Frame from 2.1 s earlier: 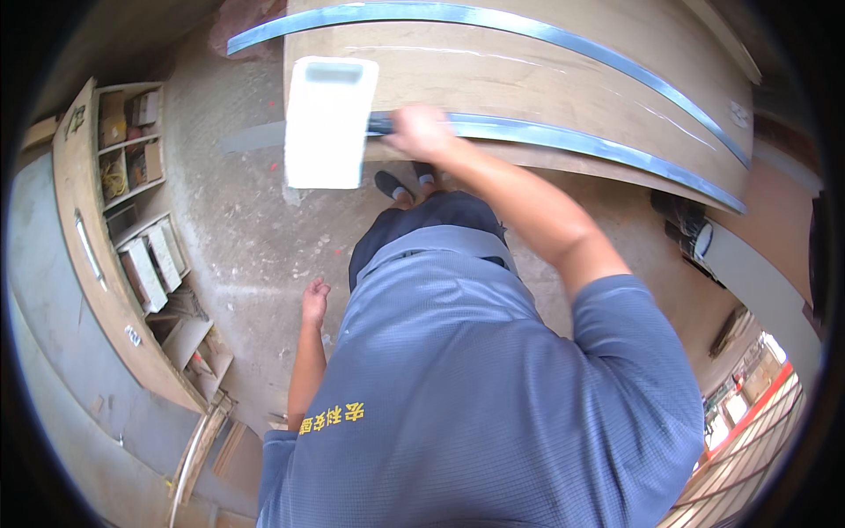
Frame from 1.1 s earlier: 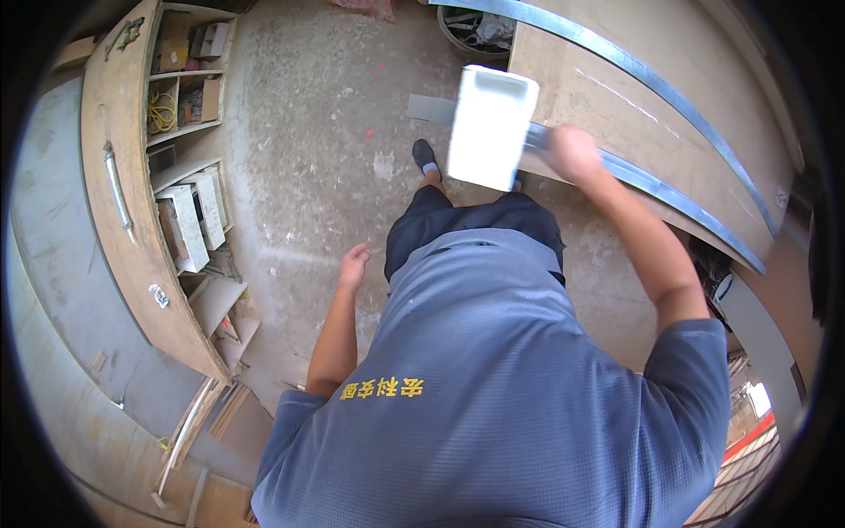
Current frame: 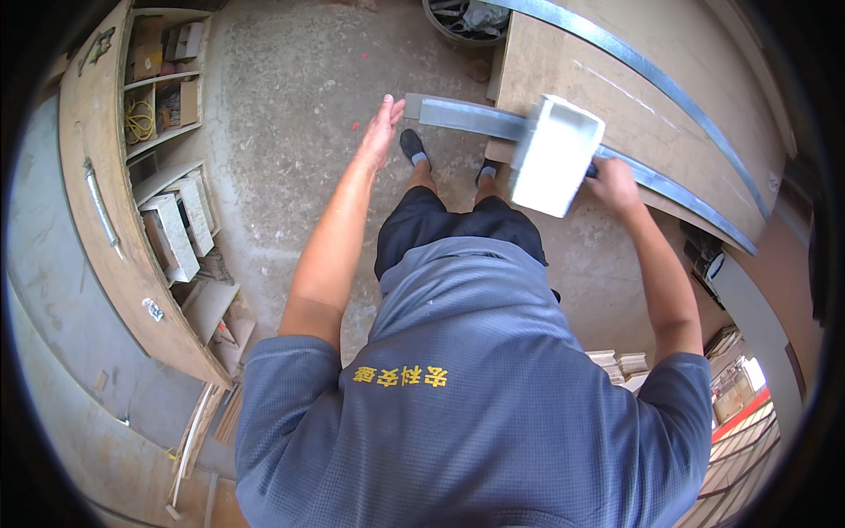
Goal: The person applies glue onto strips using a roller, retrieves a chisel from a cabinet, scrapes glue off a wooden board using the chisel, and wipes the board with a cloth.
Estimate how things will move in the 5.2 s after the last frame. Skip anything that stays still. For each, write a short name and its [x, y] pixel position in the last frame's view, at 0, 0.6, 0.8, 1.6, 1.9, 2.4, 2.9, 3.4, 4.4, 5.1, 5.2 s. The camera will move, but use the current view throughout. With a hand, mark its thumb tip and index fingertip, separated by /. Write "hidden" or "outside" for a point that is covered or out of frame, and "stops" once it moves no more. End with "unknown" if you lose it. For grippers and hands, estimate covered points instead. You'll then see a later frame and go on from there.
white and teal glue roller applicator: [556, 156] [556, 151] [530, 144] [287, 122] [373, 131] [496, 133] [646, 177] [711, 220] [751, 255] [765, 264] [766, 265]
left hand: [387, 97]/[401, 101] [325, 204]/[339, 208] [334, 209]/[347, 212] [313, 160]/[315, 162] [332, 144]/[332, 133] [425, 126]/[412, 114] [592, 144]/[581, 128] [677, 190]/[672, 176] [735, 234]/[735, 230] [754, 248]/[754, 246] [755, 248]/[756, 246]
right hand: [585, 176]/[592, 171] [585, 170]/[587, 161] [569, 161]/[576, 157] [382, 222]/[387, 201] [531, 243]/[536, 240] [494, 303]/[492, 303] [517, 300]/[516, 299] [563, 311]/[560, 309] [646, 320]/[645, 318] [666, 321]/[665, 321] [668, 322]/[667, 322]

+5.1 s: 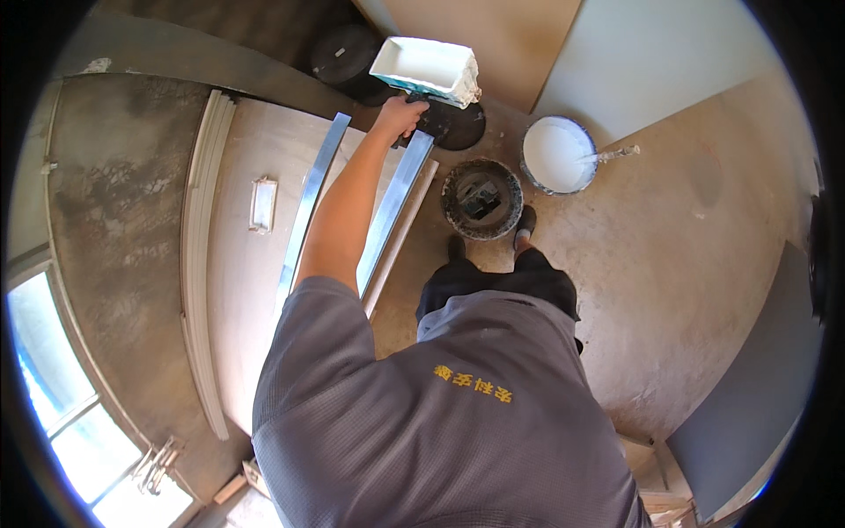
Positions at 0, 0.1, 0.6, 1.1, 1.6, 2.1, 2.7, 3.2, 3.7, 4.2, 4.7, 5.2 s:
white and teal glue roller applicator: [425, 73] [419, 75] [392, 166] [355, 69] [207, 222] [213, 219] [218, 221] [220, 223] [220, 223] [220, 223] [220, 223] hidden
left hand: [425, 103]/[416, 113] [415, 114]/[405, 123] [383, 204]/[374, 215] [390, 108]/[384, 118] [244, 208]/[244, 213] [253, 204]/[253, 208] [258, 202]/[258, 205] [260, 222]/[271, 215] [386, 368]/[393, 362] [434, 415]/[437, 413] [389, 461]/[390, 457] [426, 458]/[428, 458]
right hand: [565, 364]/[563, 366] [577, 355]/[575, 356] [598, 305]/[596, 306] [588, 305]/[585, 304] [579, 286]/[577, 287] [573, 294]/[571, 295] [572, 304]/[571, 306] [578, 299]/[577, 301] [582, 264]/[585, 267] [450, 316]/[453, 316] [317, 436]/[318, 433] [322, 479]/[324, 476]

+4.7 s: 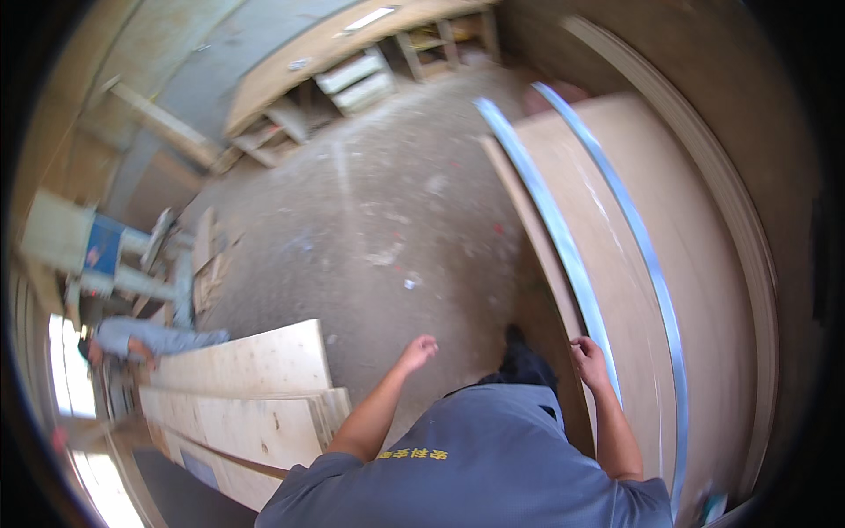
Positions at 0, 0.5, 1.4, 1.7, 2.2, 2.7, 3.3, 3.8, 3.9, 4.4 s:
dark metal drill bit: hidden hidden hidden hidden hidden hidden [272, 146] [245, 152] [241, 153] [235, 153]
left hand: [434, 346]/[435, 341] [385, 338]/[386, 345] [304, 162]/[304, 165] [299, 151]/[302, 152] [272, 143]/[271, 147] [261, 131]/[259, 133] [269, 147]/[270, 149] [244, 153]/[244, 153] [241, 155]/[241, 153] [235, 157]/[234, 155]
right hand: [572, 346]/[571, 345] [455, 172]/[455, 174] [314, 73]/[313, 72] [255, 98]/[254, 96] [243, 106]/[244, 105] [249, 102]/[250, 100] [243, 110]/[243, 108] stops

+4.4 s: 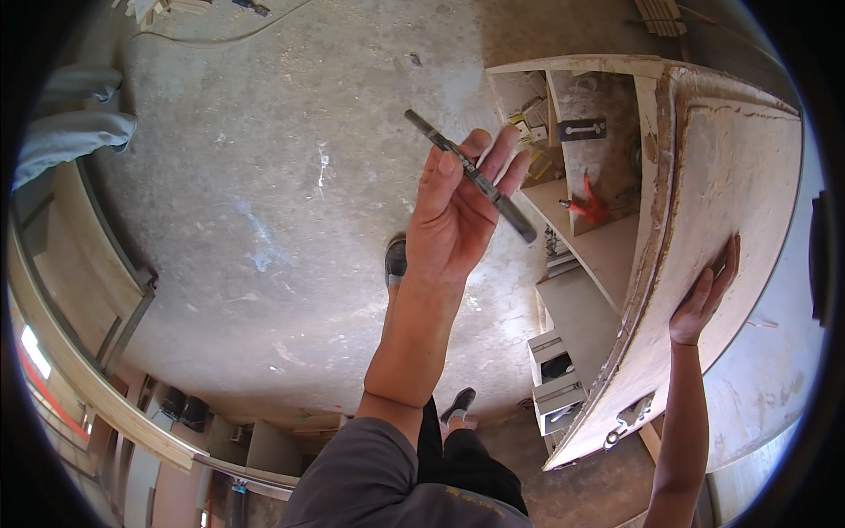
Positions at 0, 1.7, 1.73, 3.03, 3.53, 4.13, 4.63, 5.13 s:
black-handled chisel: [238, 8] [238, 8] [238, 8] [238, 8] [243, 4] [235, 97] [141, 455] outside
dark metal drill bit: [470, 174] [534, 172] [536, 160] hidden hidden hidden hidden hidden
left hand: [434, 158]/[460, 148] [529, 161]/[550, 136] [532, 159]/[548, 137] [266, 83]/[256, 75] [277, 34]/[259, 27] [250, 118]/[253, 125] [200, 357]/[189, 326] [228, 494]/[238, 492]
right hand: [712, 271]/[734, 238] [707, 272]/[732, 235] [707, 272]/[731, 235] [744, 155]/[760, 156] unknown

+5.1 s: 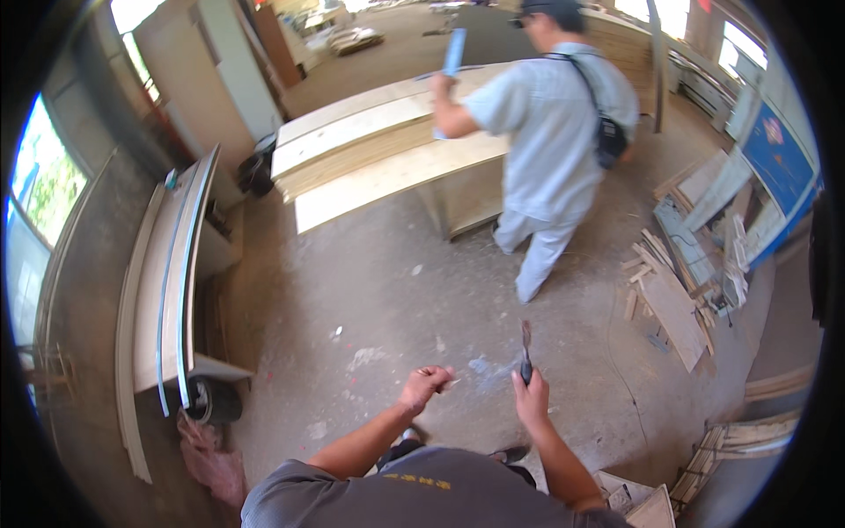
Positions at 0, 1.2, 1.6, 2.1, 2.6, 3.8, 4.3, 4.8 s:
black-handled chisel: [526, 354] [153, 254] [162, 248] [164, 256] [163, 247] [167, 236] [170, 222] [178, 208]
left hand: [447, 366]/[448, 379] [175, 284]/[178, 288] [178, 270]/[176, 273] [180, 283]/[180, 282] [181, 272]/[183, 270] [183, 261]/[183, 260] [184, 247]/[185, 247] [187, 232]/[188, 232]
right hand: [509, 377]/[518, 378] [236, 256]/[239, 257] [270, 220]/[275, 223] [260, 183]/[264, 186] [252, 190]/[256, 192] [261, 192]/[265, 194] [258, 188]/[263, 190] [267, 176]/[271, 179]

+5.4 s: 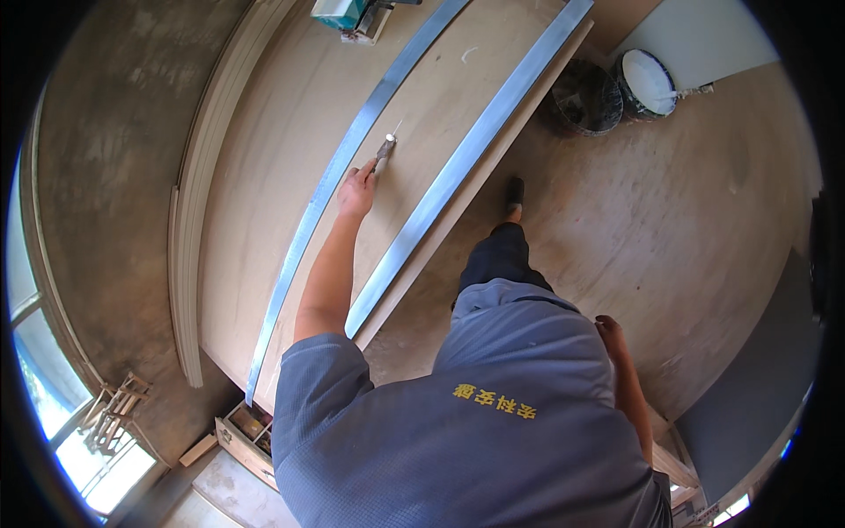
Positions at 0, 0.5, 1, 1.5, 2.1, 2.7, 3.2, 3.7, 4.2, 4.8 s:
black-handled chisel: [380, 157] [486, 37] [566, 12] [596, 61] [634, 98] [658, 102] [676, 78] [675, 121] [605, 24] [475, 62]
left hand: [371, 175]/[372, 160] [477, 49]/[479, 39] [559, 42]/[558, 18] [596, 80]/[585, 64] [639, 116]/[628, 101] [623, 179]/[615, 168] [608, 189]/[603, 189] [608, 227]/[600, 230] [575, 253]/[569, 251] [576, 324]/[574, 322]
right hand: [597, 321]/[596, 315] [639, 291]/[636, 286] [680, 220]/[676, 220] [676, 188]/[671, 189] [639, 108]/[629, 113] [659, 95]/[658, 103] [665, 81]/[663, 89] [671, 113]/[672, 118] [616, 34]/[613, 24] [494, 57]/[473, 55]

